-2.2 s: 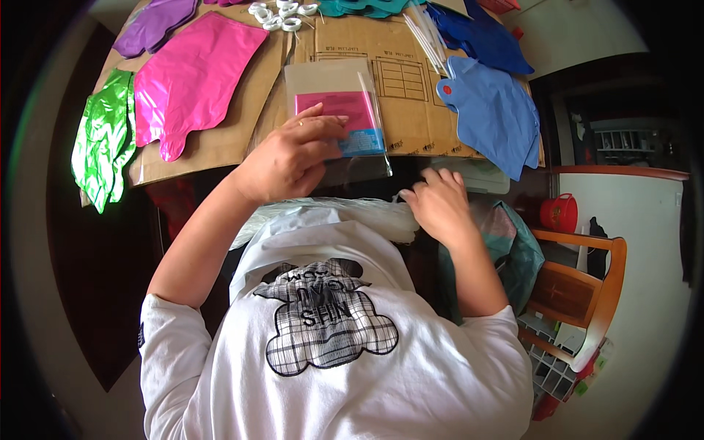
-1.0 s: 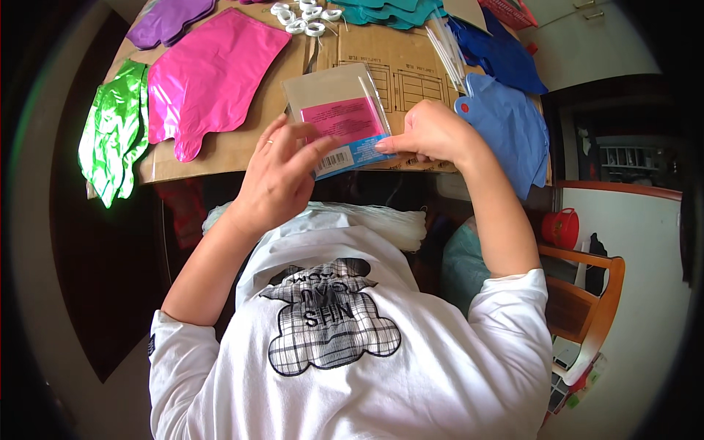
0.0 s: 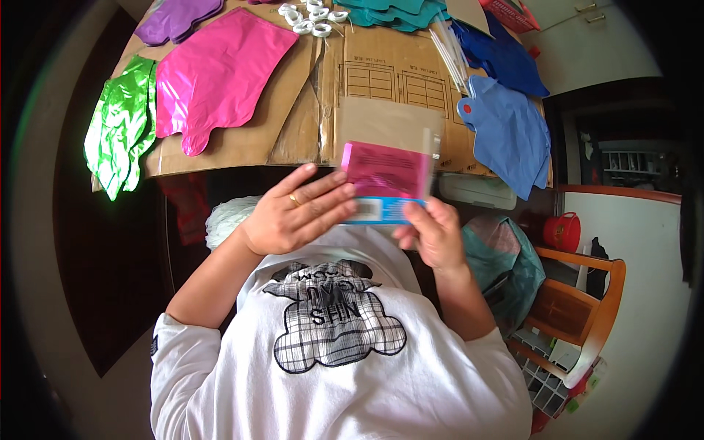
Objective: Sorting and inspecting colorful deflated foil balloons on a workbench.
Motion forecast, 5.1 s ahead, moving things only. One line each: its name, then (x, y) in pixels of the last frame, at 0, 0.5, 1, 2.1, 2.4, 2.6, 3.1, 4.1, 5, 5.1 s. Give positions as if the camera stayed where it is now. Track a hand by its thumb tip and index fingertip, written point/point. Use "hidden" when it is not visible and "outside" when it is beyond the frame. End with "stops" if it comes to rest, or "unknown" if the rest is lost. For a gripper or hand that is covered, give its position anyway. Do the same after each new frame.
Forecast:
clear packet of folded balloons: (387, 165) (504, 287) (502, 281) hidden hidden hidden hidden hidden hidden hidden
pink foil balloon: (220, 77) (220, 77) (220, 77) (213, 65) (207, 56) (170, 28) (288, 43) (352, 95) (345, 70) (345, 70)
green foil balloon: (121, 124) (121, 124) (121, 124) (121, 124) (121, 124) (121, 124) (121, 124) (123, 123) (116, 133) (112, 135)
left hand: (329, 212)/(349, 199) (264, 186)/(278, 171) (243, 183)/(257, 166) (227, 89)/(217, 89) (215, 83)/(217, 85) (136, 65)/(147, 63) (294, 111)/(293, 106) (134, 123)/(130, 123) (95, 127)/(98, 126) (72, 166)/(82, 165)
right hand: (411, 200)/(398, 205) (509, 300)/(506, 304) (506, 270)/(502, 272) (271, 85)/(273, 82) (242, 84)/(238, 75) (236, 98)/(235, 79) outside/(324, 10) (380, 43)/(398, 28) (132, 141)/(135, 140) (138, 128)/(140, 127)

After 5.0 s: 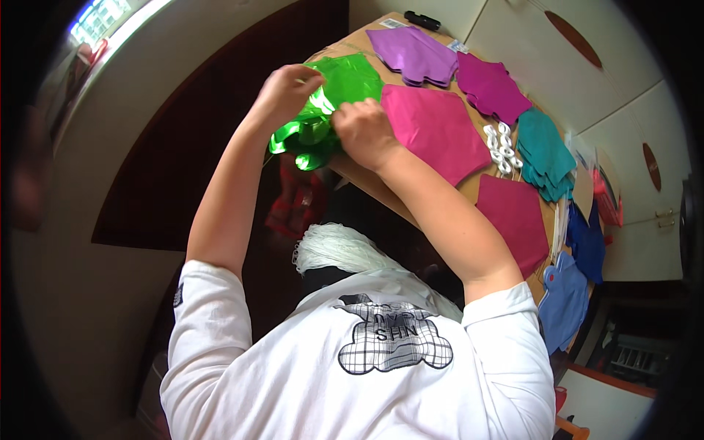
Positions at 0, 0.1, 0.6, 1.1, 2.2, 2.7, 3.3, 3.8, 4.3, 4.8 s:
green foil balloon: (328, 101) (323, 99) (324, 96) (325, 90) (507, 224) (464, 201) stops
light purple foil balloon: (412, 54) (412, 54) (412, 54) (412, 54) (412, 54) (412, 54) (415, 44) (458, 27) (559, 184) (524, 224)
left hand: (320, 78)/(317, 77) (275, 80)/(277, 89) (290, 97)/(286, 106) (289, 100)/(283, 115) (284, 96)/(260, 88) (365, 68)/(358, 63) (393, 64)/(392, 55) (388, 75)/(388, 70) (391, 67)/(388, 58) (429, 94)/(427, 84)
right hand: (340, 123)/(341, 124) (350, 118)/(351, 119) (338, 141)/(342, 104) (318, 89)/(322, 89) (489, 238)/(497, 241) (420, 55)/(429, 56) (405, 64)/(405, 64) (475, 35)/(474, 36) (558, 216)/(562, 218) (496, 247)/(499, 247)

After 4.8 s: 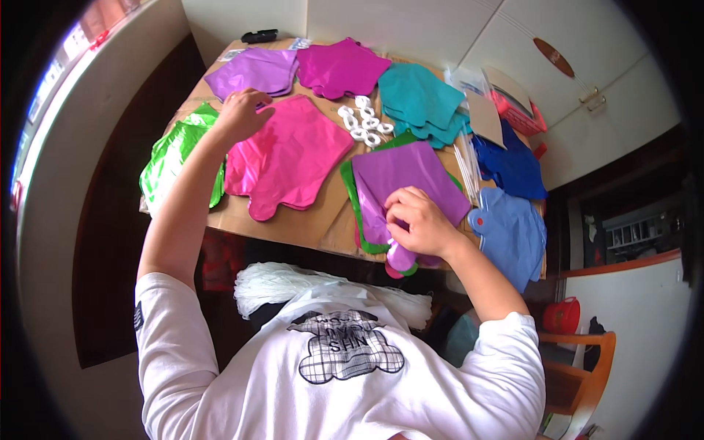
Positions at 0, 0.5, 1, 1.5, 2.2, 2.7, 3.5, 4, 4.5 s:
light purple foil balloon: (405, 189) (387, 188) (387, 188) (387, 188) (387, 188) (387, 188) hidden hidden hidden
magenta foil balloon: (341, 68) (341, 68) (340, 63) (340, 62) (465, 38) (397, 181) (395, 200) stops
left hand: (271, 110)/(268, 101) (291, 89)/(289, 84) (300, 83)/(300, 78) (306, 88)/(309, 75) (312, 87)/(311, 77) (316, 80)/(315, 62) (370, 100)/(372, 93) (376, 96)/(379, 90) (381, 110)/(387, 99)
right hand: (393, 223)/(396, 222) (328, 74)/(342, 72) (322, 82)/(335, 82) (325, 78)/(330, 79) (494, 39)/(486, 34) (390, 223)/(392, 222) (387, 99)/(403, 97) (395, 99)/(402, 101) (434, 79)/(436, 83)

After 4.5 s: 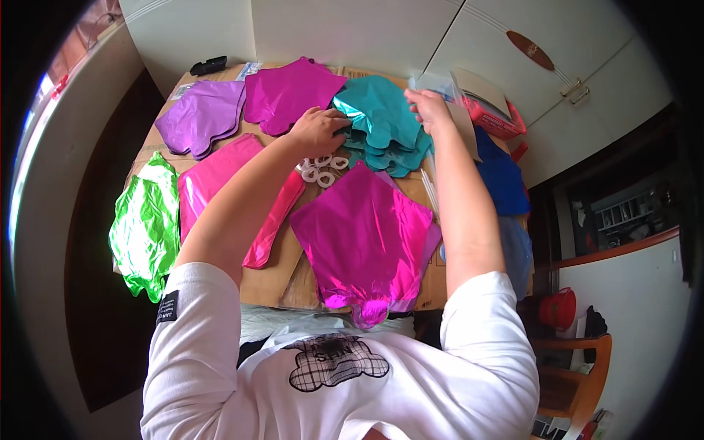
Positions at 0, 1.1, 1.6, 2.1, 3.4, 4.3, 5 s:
teal foil balloon: (381, 110) (400, 87) (525, 67) (387, 214) (396, 258) (396, 258) hidden
teal foil balloon: hidden (377, 63) (401, 81) (382, 108) stops
dark blue foil balloon: (504, 178) (504, 178) (504, 178) (504, 178) (504, 179) (402, 233) (400, 271)
left hand: (341, 136)/(348, 121) (406, 81)/(399, 87) (371, 78)/(363, 81) (357, 100)/(326, 81) (485, 177)/(480, 173) (371, 252)/(370, 254) (398, 275)/(397, 264)
right hand: (401, 92)/(404, 95) (413, 99)/(417, 98) (544, 106)/(542, 98) (382, 251)/(390, 251) (520, 216)/(520, 215) (474, 201)/(482, 208) (486, 250)/(499, 257)

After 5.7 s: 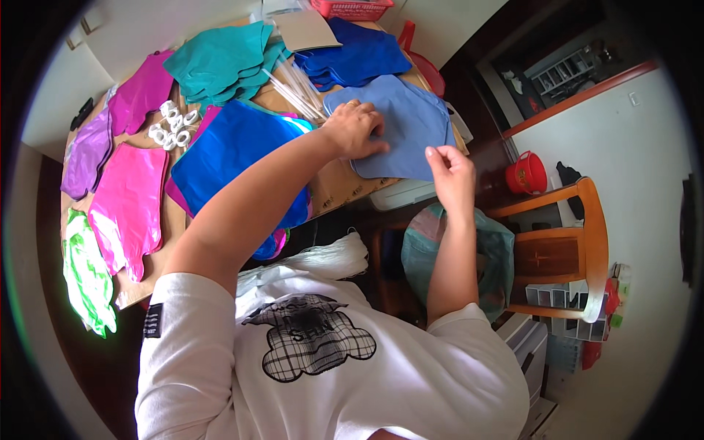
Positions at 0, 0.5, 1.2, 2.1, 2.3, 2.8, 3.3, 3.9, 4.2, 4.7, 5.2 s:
dark blue foil balloon: (236, 159) (236, 159) (236, 159) (236, 159) (236, 159) (236, 159) (236, 159) (236, 159) (236, 159) (236, 159) (308, 212)
light blue foil balloon: (398, 126) (400, 124) (402, 70) (348, 113) (364, 130) (305, 177) (253, 161) (218, 171) (209, 170) (238, 164) (241, 171)
light blue foil balloon: hidden hidden hidden (419, 129) (440, 133) (330, 160) (561, 127) (385, 126) (358, 136) (332, 150) (332, 150)
left hand: (381, 143)/(378, 132) (381, 141)/(380, 128) (349, 36)/(357, 41) (240, 147)/(280, 139) (268, 134)/(284, 130) (332, 161)/(327, 153) (222, 144)/(232, 143) (195, 177)/(180, 158) (188, 123)/(172, 93) (188, 184)/(154, 156) (264, 225)/(290, 233)
right hand: (429, 148)/(433, 155) (417, 161)/(423, 166) (390, 153)/(397, 131) (400, 129)/(397, 95) (423, 134)/(410, 111) (366, 173)/(389, 137) (607, 175)/(599, 177) (368, 94)/(383, 91) (328, 90)/(327, 90) (286, 120)/(287, 98) (278, 124)/(268, 84)

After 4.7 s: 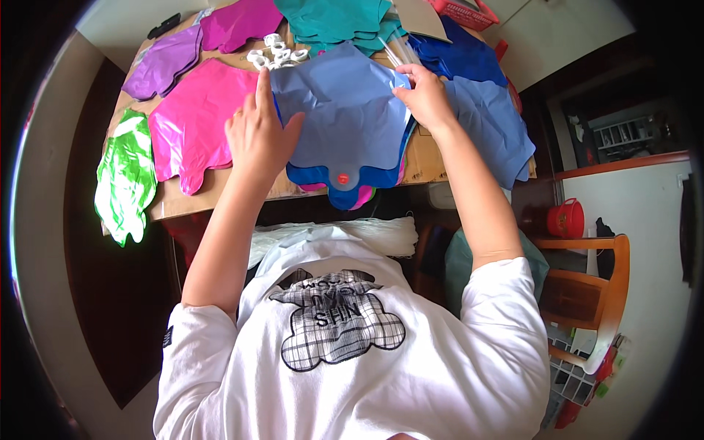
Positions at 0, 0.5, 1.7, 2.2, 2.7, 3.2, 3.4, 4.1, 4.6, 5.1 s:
dark blue foil balloon: (368, 178) (382, 182) hidden hidden hidden hidden hidden hidden hidden hidden
light blue foil balloon: (343, 112) (342, 120) (336, 157) (339, 162) (345, 166) (340, 163) (337, 160) (354, 167) (353, 164) (358, 165)
left hand: (287, 112)/(264, 71) (352, 177)/(370, 193) (348, 214)/(361, 226) (350, 222)/(357, 232) (353, 233)/(357, 244) (362, 231)/(371, 239) (359, 225)/(369, 235) (364, 230)/(369, 240) (355, 223)/(361, 232) (347, 222)/(364, 230)
right hand: (394, 90)/(399, 72) (385, 91)/(386, 53) (400, 190)/(389, 203) (386, 203)/(379, 198) (381, 104)/(377, 102) (332, 78)/(346, 76) (341, 78)/(345, 83) (341, 81)/(357, 84) (352, 94)/(347, 83) (370, 98)/(358, 89)

